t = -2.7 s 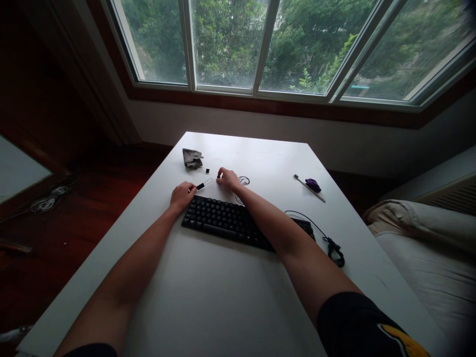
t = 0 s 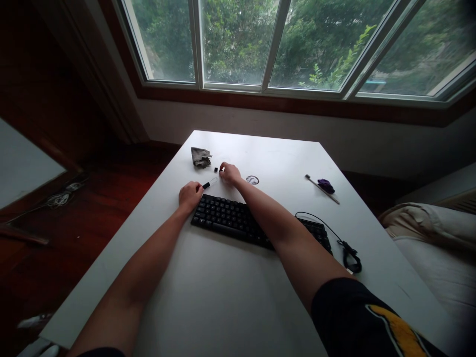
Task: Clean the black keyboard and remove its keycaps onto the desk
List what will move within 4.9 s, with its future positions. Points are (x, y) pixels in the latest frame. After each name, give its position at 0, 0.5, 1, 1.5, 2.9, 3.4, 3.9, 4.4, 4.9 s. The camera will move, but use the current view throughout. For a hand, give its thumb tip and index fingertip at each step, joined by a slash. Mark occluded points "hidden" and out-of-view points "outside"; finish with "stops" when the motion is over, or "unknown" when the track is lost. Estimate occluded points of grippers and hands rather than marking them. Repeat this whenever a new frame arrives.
black wire keycap puller: (206, 185) (208, 184) (228, 189) (240, 198) (228, 190) (220, 182) (222, 186) (223, 190) (223, 190)
left hand: (202, 187)/(202, 189) (203, 187)/(204, 189) (222, 191)/(224, 191) (229, 198)/(231, 198) (236, 194)/(238, 190) (225, 186)/(225, 182) (226, 194)/(226, 190) (227, 193)/(223, 192) (227, 193)/(226, 194)
right hand: (220, 172)/(221, 169) (227, 173)/(227, 167) (248, 190)/(245, 182) (256, 200)/(255, 194) (247, 213)/(245, 203) (249, 206)/(245, 202) (250, 208)/(246, 207) stops

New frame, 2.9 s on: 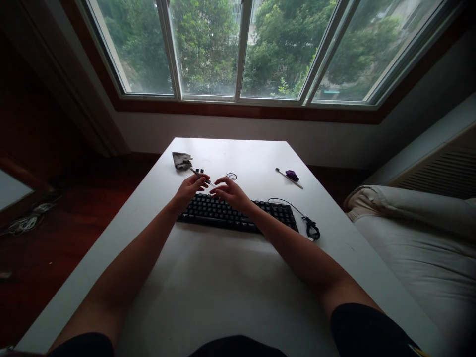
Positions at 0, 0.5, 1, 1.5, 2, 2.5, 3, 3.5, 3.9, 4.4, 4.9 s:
left hand: (206, 178)/(209, 178) (198, 174)/(198, 172) (199, 181)/(200, 179) (201, 181)/(198, 182) (200, 181)/(201, 183) (200, 182)/(202, 183) (200, 183)/(202, 185) (201, 183)/(202, 184) (200, 181)/(201, 180) (192, 178)/(188, 180) (191, 190)/(191, 192)
right hand: (216, 192)/(215, 186) (219, 190)/(217, 188) (220, 191)/(218, 191) (220, 191)/(218, 192) (220, 192)/(218, 193) (219, 192)/(218, 193) (220, 193)/(217, 195) (219, 194)/(217, 196) (215, 190)/(213, 191) (195, 189)/(196, 187) (195, 187)/(197, 188)

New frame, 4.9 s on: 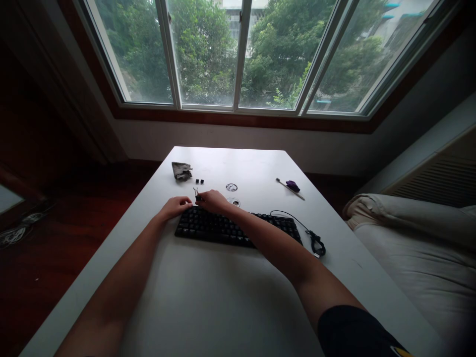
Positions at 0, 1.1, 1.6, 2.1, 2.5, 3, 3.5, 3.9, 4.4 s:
black wire keycap puller: (198, 198) (206, 187) (212, 187) (217, 185) stops
black keycap: hidden (203, 198) (210, 198) (211, 195) stops
left hand: (191, 205)/(191, 206) (191, 205)/(190, 207) (191, 205)/(190, 207) (199, 200)/(197, 200) (211, 191)/(207, 195) stops
right hand: (196, 203)/(197, 203) (202, 191)/(204, 194) (209, 192)/(210, 194) (212, 190)/(213, 192) stops

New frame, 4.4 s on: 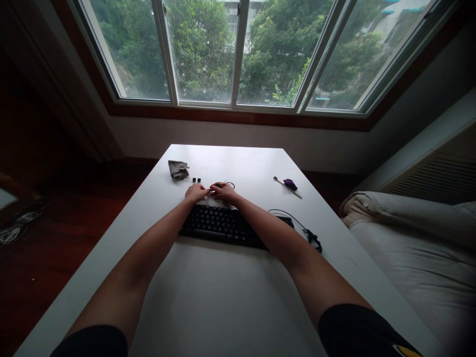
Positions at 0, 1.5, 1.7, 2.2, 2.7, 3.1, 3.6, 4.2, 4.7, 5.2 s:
black keycap: (208, 192) (209, 189) (205, 188) (205, 188) (204, 187) (204, 187) (204, 186) (204, 184) stops
left hand: (210, 192)/(206, 193) (210, 191)/(208, 190) (206, 189)/(203, 189) (205, 189)/(203, 189) (199, 190)/(198, 191) (187, 194)/(189, 194) stops

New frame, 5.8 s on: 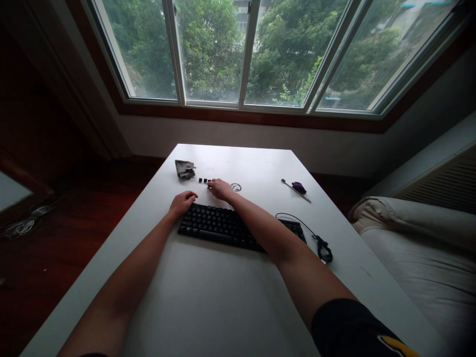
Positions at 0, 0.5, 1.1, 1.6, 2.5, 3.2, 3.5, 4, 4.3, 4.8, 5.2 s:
black wire keycap puller: hidden hidden (231, 194) (220, 195) (216, 191) (212, 198) stops
left hand: (195, 197)/(198, 198) (195, 197)/(197, 198) (199, 197)/(202, 198) (205, 206)/(209, 207) (207, 204)/(209, 207) (207, 207)/(209, 207) stops
right hand: (208, 188)/(207, 186) (217, 185)/(214, 182) (223, 196)/(222, 198) (216, 200)/(215, 198) (214, 198)/(213, 195) (211, 204)/(211, 203) stops

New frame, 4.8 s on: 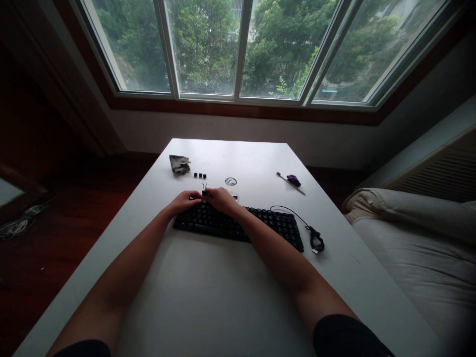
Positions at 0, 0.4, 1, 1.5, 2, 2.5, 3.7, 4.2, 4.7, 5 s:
black wire keycap puller: (205, 193) (205, 193) (208, 189) (210, 188) (212, 185) (211, 185) (213, 186) stops
black keycap: hidden hidden (205, 200) (205, 198) (204, 194) (203, 193) (202, 190) (201, 189) (197, 187) (198, 187)
left hand: (202, 201)/(203, 201) (203, 202)/(203, 201) (203, 202)/(204, 201) (204, 198)/(205, 197) (203, 194)/(205, 193) (202, 193)/(206, 193) (204, 191)/(200, 190) (199, 189)/(199, 187) stops
right hand: (204, 197)/(204, 198) (205, 197)/(205, 197) (206, 194)/(205, 194) (206, 193)/(207, 195) (206, 191)/(205, 191) (205, 191)/(204, 190) (207, 186)/(205, 192) (207, 186)/(206, 192) (208, 187)/(208, 192) (211, 187)/(212, 191)

